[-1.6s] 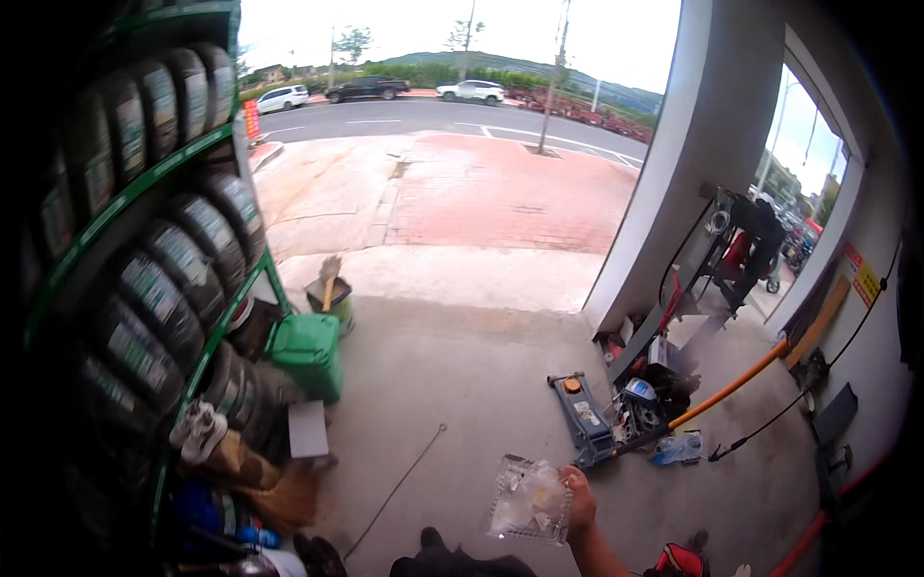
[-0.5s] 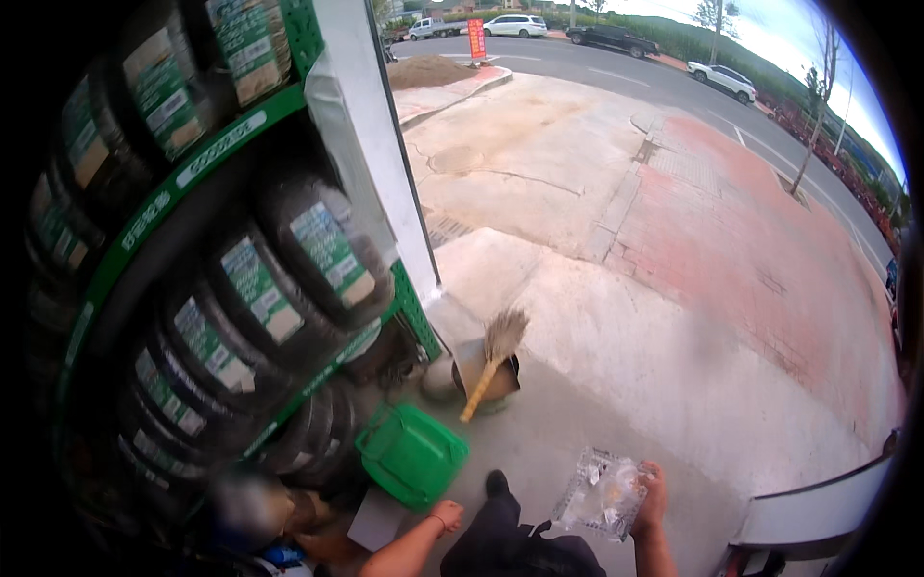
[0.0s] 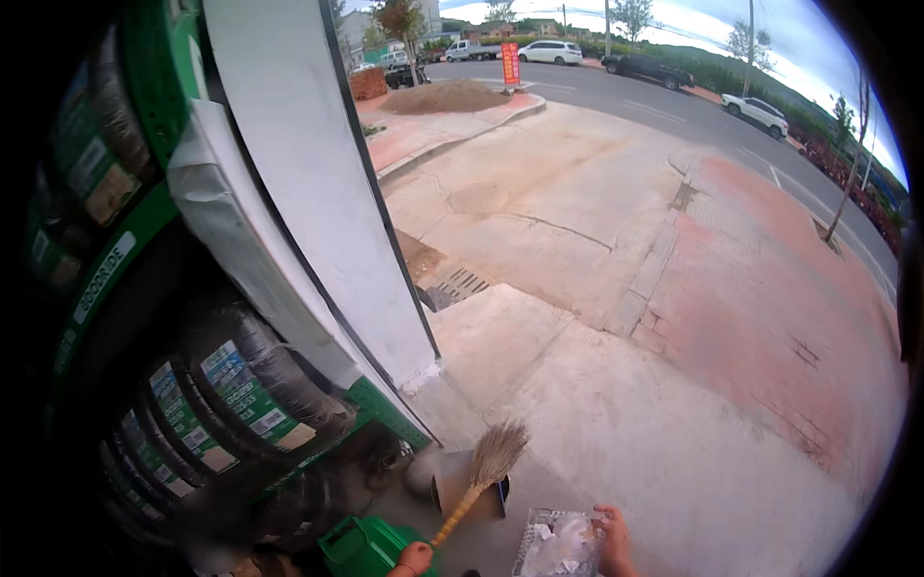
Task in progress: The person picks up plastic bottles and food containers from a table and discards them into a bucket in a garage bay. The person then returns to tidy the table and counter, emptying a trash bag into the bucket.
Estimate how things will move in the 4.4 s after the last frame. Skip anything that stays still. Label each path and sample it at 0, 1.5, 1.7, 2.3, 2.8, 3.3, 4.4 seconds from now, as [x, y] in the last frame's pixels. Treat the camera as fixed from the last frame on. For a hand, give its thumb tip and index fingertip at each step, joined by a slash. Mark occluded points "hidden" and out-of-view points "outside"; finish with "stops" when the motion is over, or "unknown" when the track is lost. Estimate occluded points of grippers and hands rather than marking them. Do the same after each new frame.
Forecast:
square glass ashtray: [560, 547] [529, 522] [531, 523] [518, 511] [496, 480] [504, 477] [502, 500]
straw hand broom: [484, 473] [505, 472] [499, 475] [402, 522] [381, 542] [417, 544] [382, 543]
gray dustpan with blue edge: [465, 486] [478, 489] [473, 492] [384, 552] outside outside [369, 565]
crumpled tissue waste: [563, 545] [565, 529] [564, 530] [543, 513] [505, 477] [482, 488] [482, 488]
left hand: [431, 551]/[431, 552] [454, 523]/[451, 520] [447, 525]/[445, 522] outside outside outside [475, 507]/[486, 506]
right hand: [601, 524]/[595, 509] [539, 484]/[543, 484] [541, 486]/[544, 485] [529, 481]/[526, 479] [483, 460]/[486, 458] [492, 456]/[502, 455] [503, 473]/[508, 479]

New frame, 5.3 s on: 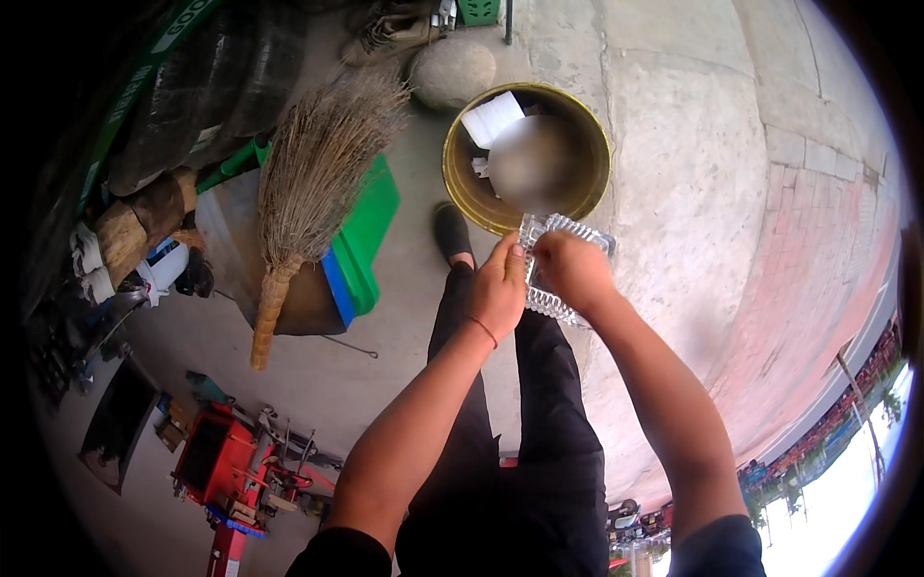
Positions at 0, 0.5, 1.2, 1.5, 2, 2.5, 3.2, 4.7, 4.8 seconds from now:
square glass ashtray: [563, 274] [549, 269] [534, 263] [537, 274] [533, 250] [548, 247] [498, 324] [318, 537] [298, 533]
left hand: [516, 248]/[517, 238] [512, 241]/[513, 232] [509, 245]/[501, 229] [499, 245]/[499, 238] [488, 230]/[501, 248] [502, 240]/[514, 244] [460, 321]/[456, 287] [335, 541]/[338, 538] [310, 537]/[312, 533]
right hand: [544, 254]/[546, 250] [555, 239]/[558, 233] [564, 248]/[567, 245] [541, 257]/[542, 253] [579, 213]/[584, 197] [598, 233]/[589, 223] [590, 453]/[573, 455] [307, 541]/[310, 533] [286, 537]/[288, 529]

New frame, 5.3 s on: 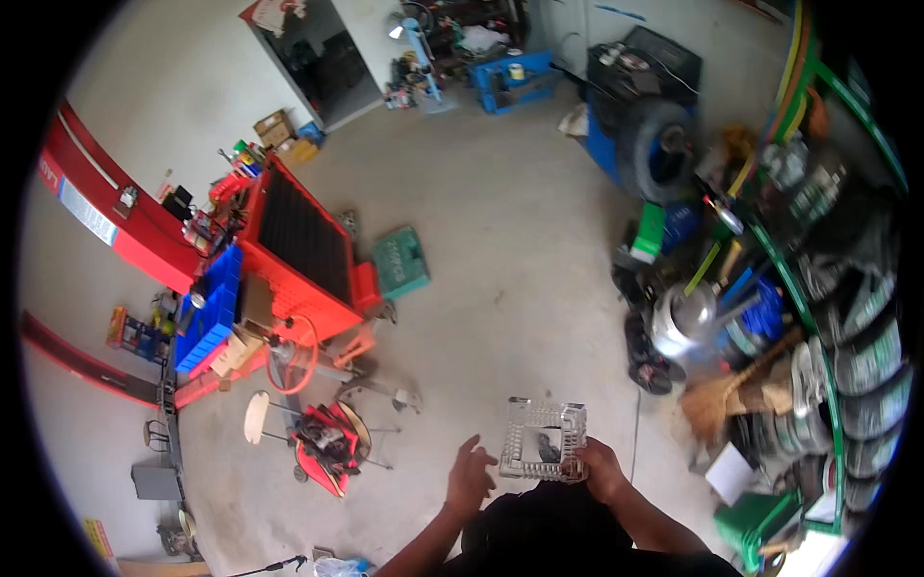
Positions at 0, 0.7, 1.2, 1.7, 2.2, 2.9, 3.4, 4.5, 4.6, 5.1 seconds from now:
square glass ashtray: [544, 440] [491, 166] [432, 107] [379, 84] [350, 79] [331, 70] [337, 65] [353, 39] [353, 36] [359, 29]
left hand: [483, 459]/[481, 445] [412, 381]/[411, 381] [385, 220]/[386, 221] [371, 201]/[373, 207] [328, 136]/[327, 136] [315, 135]/[314, 136] [313, 108]/[313, 110] [332, 67]/[332, 69] [329, 71]/[329, 73] [340, 60]/[340, 60]
right hand: [580, 459]/[564, 456] [514, 164]/[508, 174] [443, 103]/[442, 109] [388, 78]/[388, 81] [356, 74]/[357, 76] [335, 66]/[335, 67] [340, 62]/[341, 64] [354, 38]/[354, 39] [354, 34]/[355, 35] [359, 27]/[361, 29]

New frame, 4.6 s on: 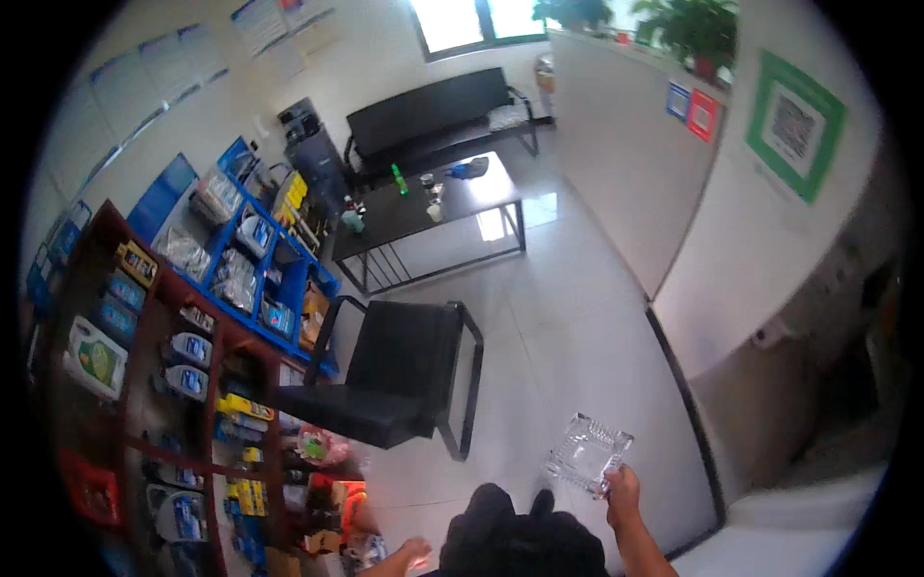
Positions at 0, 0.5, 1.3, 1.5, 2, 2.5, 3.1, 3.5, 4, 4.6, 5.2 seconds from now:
square glass ashtray: [589, 454] [557, 262] [496, 174] [485, 176] [428, 168] [403, 198] stops
mint green box: [352, 221] [352, 221] [352, 221] [352, 221] [352, 221] [352, 221] [352, 221] [352, 221] [352, 221] [354, 219] [387, 200]
left hand: [436, 552]/[435, 557] [447, 412]/[448, 414] [466, 325]/[472, 327] [449, 277]/[454, 280] [408, 191]/[416, 200] [391, 210]/[398, 219] [401, 208]/[405, 219] [404, 207]/[406, 215] [407, 210]/[407, 215] [352, 217]/[339, 225] [391, 202]/[384, 199]
right hand: [612, 475]/[611, 473] [574, 275]/[573, 279] [511, 178]/[514, 182] [498, 178]/[500, 183] [444, 172]/[442, 177] [447, 193]/[451, 199] [446, 197]/[453, 197] [435, 195]/[439, 185] [430, 196]/[434, 187] [456, 201]/[457, 196] [454, 198]/[455, 196]

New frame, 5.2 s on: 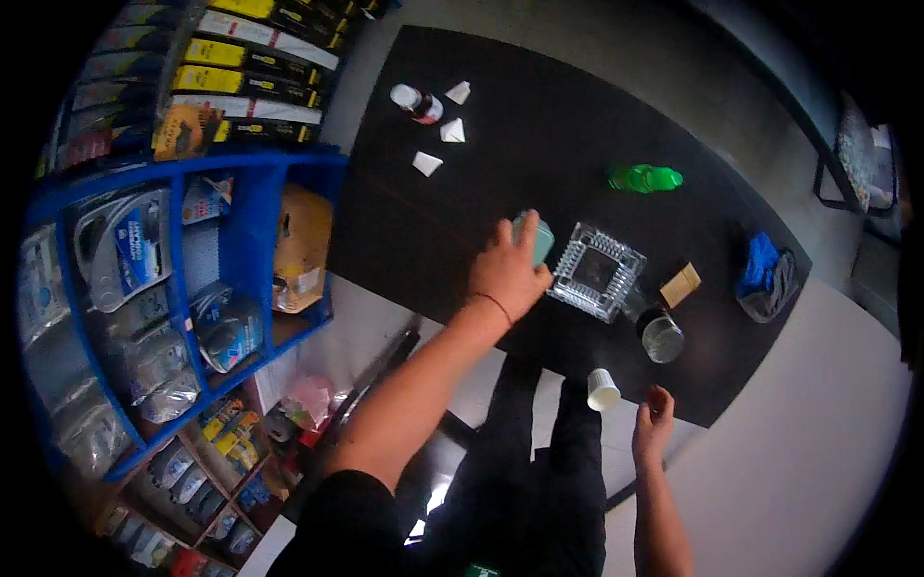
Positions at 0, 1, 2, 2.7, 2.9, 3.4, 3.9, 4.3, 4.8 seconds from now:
small folded white paper packets: [450, 130] [456, 129] [480, 182] [476, 195] stops
small brown bottle with white cap: [417, 104] [417, 104] [417, 104] [406, 112] [407, 172] [441, 202] stops
white paper cup: [602, 389] [602, 389] [602, 389] [602, 389] [602, 389] [598, 390] [595, 406] [566, 406] [545, 446]
left hand: [537, 269]/[527, 215] [473, 130]/[444, 133] [481, 189]/[473, 168] [413, 118]/[398, 105] [417, 179]/[402, 154] [417, 274]/[407, 249] [573, 411]/[595, 374] [563, 420]/[559, 388] [558, 455]/[542, 435]
right hand: [645, 407]/[655, 388] [628, 420]/[629, 410] [611, 419]/[613, 412] [600, 421]/[601, 415] [598, 421]/[598, 415] [597, 403]/[613, 393] [598, 404]/[599, 404] [689, 342]/[691, 331] [612, 178]/[626, 153]

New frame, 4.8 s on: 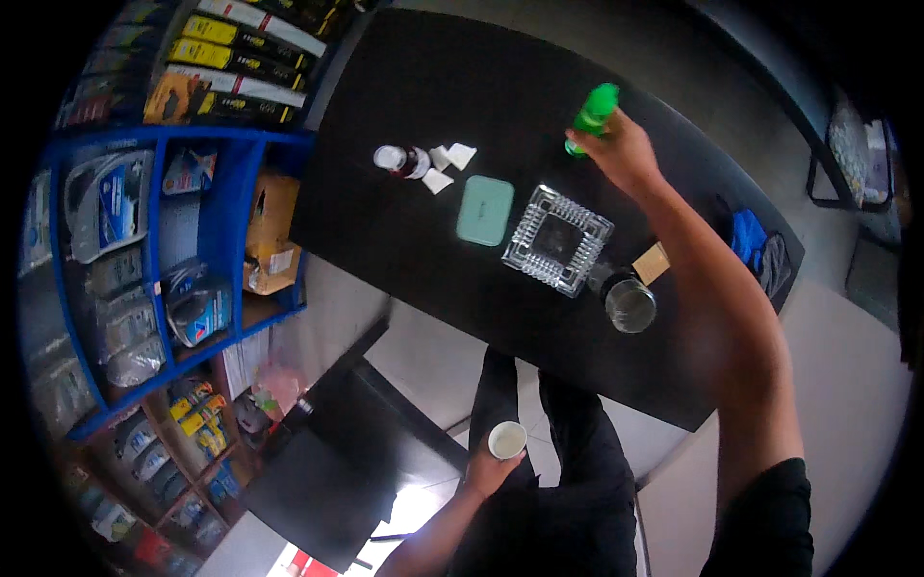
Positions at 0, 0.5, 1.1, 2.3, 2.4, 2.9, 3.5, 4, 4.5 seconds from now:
white paper cup: [507, 441] [485, 422] hidden hidden hidden hidden hidden hidden outside
green spray bottle: [591, 120] [725, 429] outside hidden hidden hidden hidden hidden hidden
left hand: [523, 454]/[505, 431] [490, 428]/[486, 403] [535, 451]/[542, 435] unknown
right hand: [574, 134]/[590, 112] [705, 427]/[726, 419] outside unknown

